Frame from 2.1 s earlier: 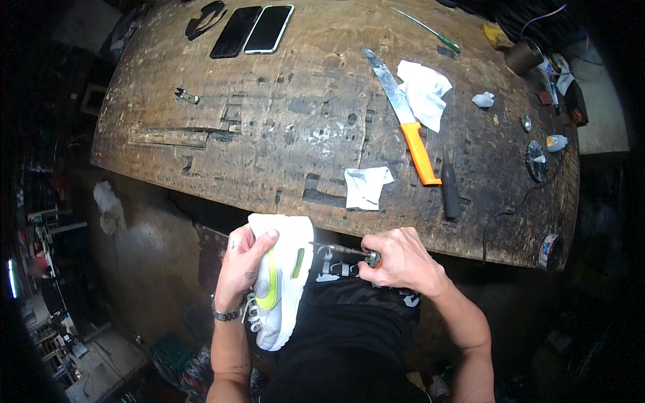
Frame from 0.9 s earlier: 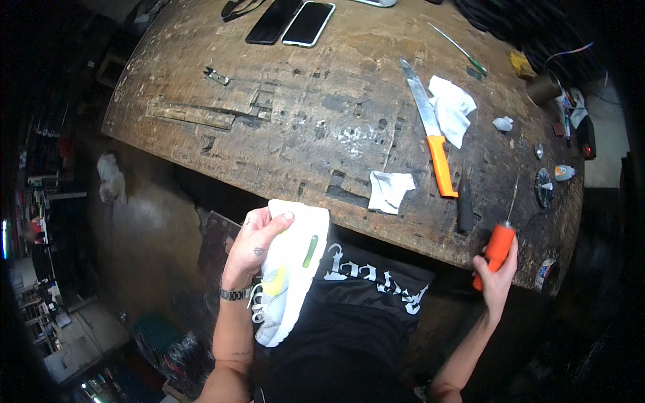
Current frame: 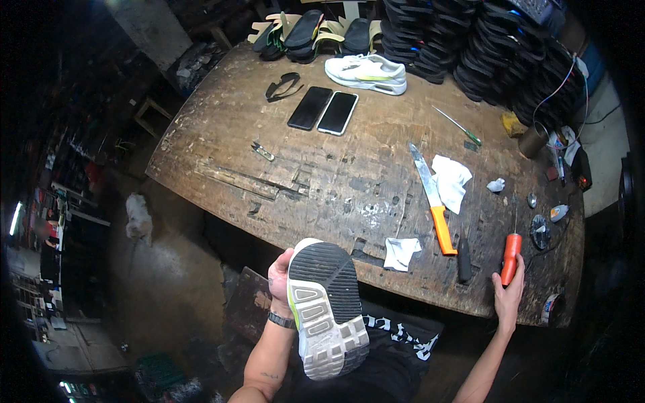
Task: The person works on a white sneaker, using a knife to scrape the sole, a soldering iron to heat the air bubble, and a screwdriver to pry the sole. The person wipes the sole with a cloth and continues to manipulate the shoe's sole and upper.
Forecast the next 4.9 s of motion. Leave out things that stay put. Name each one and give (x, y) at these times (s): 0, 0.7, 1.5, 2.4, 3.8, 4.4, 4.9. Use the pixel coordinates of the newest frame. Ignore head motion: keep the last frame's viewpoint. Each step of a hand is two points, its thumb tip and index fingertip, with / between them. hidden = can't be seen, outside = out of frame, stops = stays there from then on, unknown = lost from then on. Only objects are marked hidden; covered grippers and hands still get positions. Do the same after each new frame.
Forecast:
small white cloth: (401, 253) (401, 253) (396, 282) (387, 309) (367, 297) (374, 300) (379, 302)
left hand: (273, 251)/(304, 246) (281, 259)/(307, 255) (307, 277)/(327, 265) (312, 300)/(334, 276) (295, 284)/(335, 278) (299, 283)/(334, 280) (297, 275)/(329, 270)
right hand: (498, 276)/(519, 254) (504, 271)/(523, 251) (404, 264)/(409, 264) (374, 299)/(378, 296) (364, 307)/(368, 297) (355, 321)/(354, 310) (373, 298)/(374, 292)

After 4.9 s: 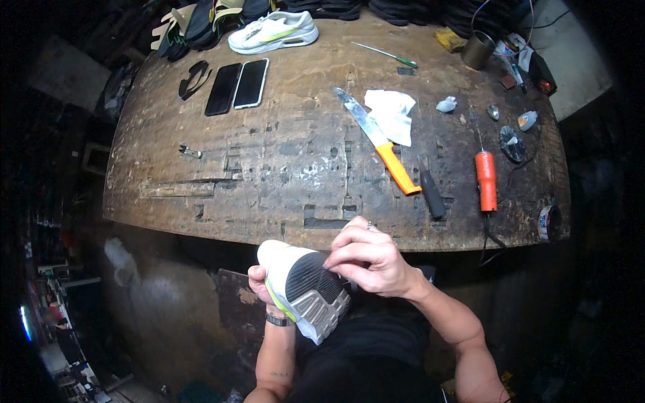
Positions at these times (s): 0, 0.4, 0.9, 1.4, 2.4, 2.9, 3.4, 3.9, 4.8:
small white cloth: (340, 273) (347, 272) (342, 259) (324, 250) (364, 215) (369, 216) (360, 212) (337, 275) (359, 229)
left hand: (253, 267)/(284, 250) (247, 266)/(278, 250) (256, 253)/(287, 238) (248, 249)/(261, 231) (258, 237)/(280, 227) (262, 233)/(286, 225) (255, 233)/(278, 227) unknown
right hand: (334, 270)/(330, 265) (340, 252)/(334, 246) (328, 229)/(321, 227) (303, 245)/(304, 236) (358, 216)/(361, 198) (370, 227)/(374, 202) (356, 219)/(360, 197) (324, 266)/(322, 255) (412, 176)/(412, 188)

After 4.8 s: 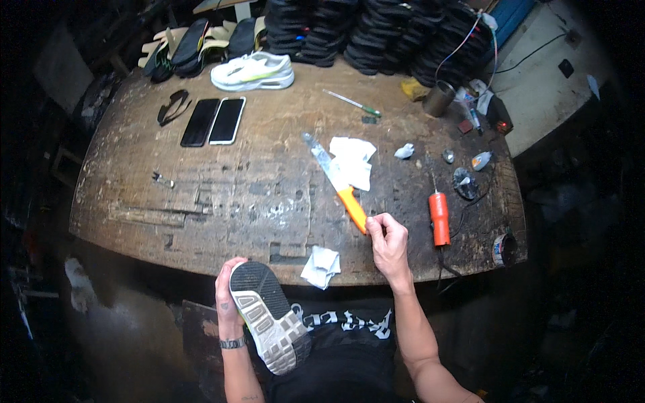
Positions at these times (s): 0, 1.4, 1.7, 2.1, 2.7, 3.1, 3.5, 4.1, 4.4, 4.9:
green-handled screwdriver: (355, 104) (389, 199) (342, 227) (345, 300) (337, 291) (327, 294) (331, 310) (333, 292) (331, 292) (321, 292)
right hand: (370, 217)/(370, 227) (395, 190)/(398, 180) (313, 222)/(315, 221) (298, 297)/(299, 292) (305, 290)/(306, 292) (292, 298)/(294, 296) (290, 301)/(292, 298) (291, 286)/(294, 283) (289, 282)/(291, 278) (276, 288)/(277, 283)

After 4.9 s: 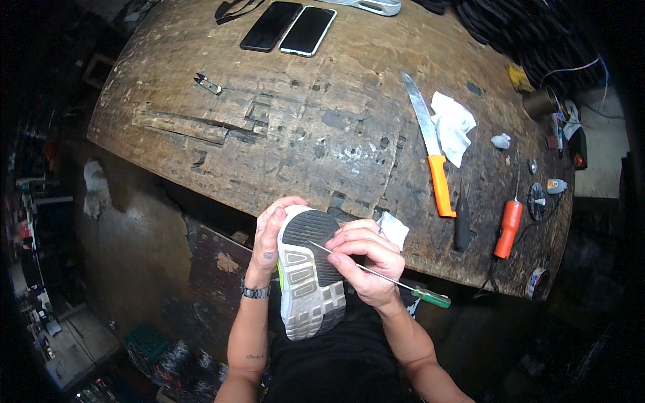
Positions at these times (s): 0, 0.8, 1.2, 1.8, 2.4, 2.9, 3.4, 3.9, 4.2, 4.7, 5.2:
white sneaker with lime swoosh: (310, 272) (312, 272) (312, 272) (312, 273) (312, 272) (312, 272) (312, 273) (313, 272) (313, 273) (313, 272) (331, 250)
green-handled screwdriver: (383, 277) (387, 275) (375, 275) (380, 269) (391, 266) (399, 263) (381, 257) (390, 254) (401, 261) (397, 261) hidden
left hand: (277, 204)/(303, 202) (281, 206)/(304, 202) (279, 205)/(304, 202) (281, 208)/(303, 203) (282, 209)/(303, 204) (277, 206)/(304, 203) (282, 209)/(303, 203) (282, 208)/(304, 203) (282, 205)/(305, 202) (292, 208)/(308, 202) (316, 176)/(324, 193)
right hand: (329, 255)/(334, 251) (333, 251)/(340, 249) (324, 249)/(329, 247) (325, 244)/(329, 242) (337, 241)/(343, 240) (346, 238)/(350, 238) (322, 233)/(326, 231) (331, 233)/(335, 233) (348, 239)/(351, 239) (347, 238)/(350, 239) (363, 193)/(366, 195)

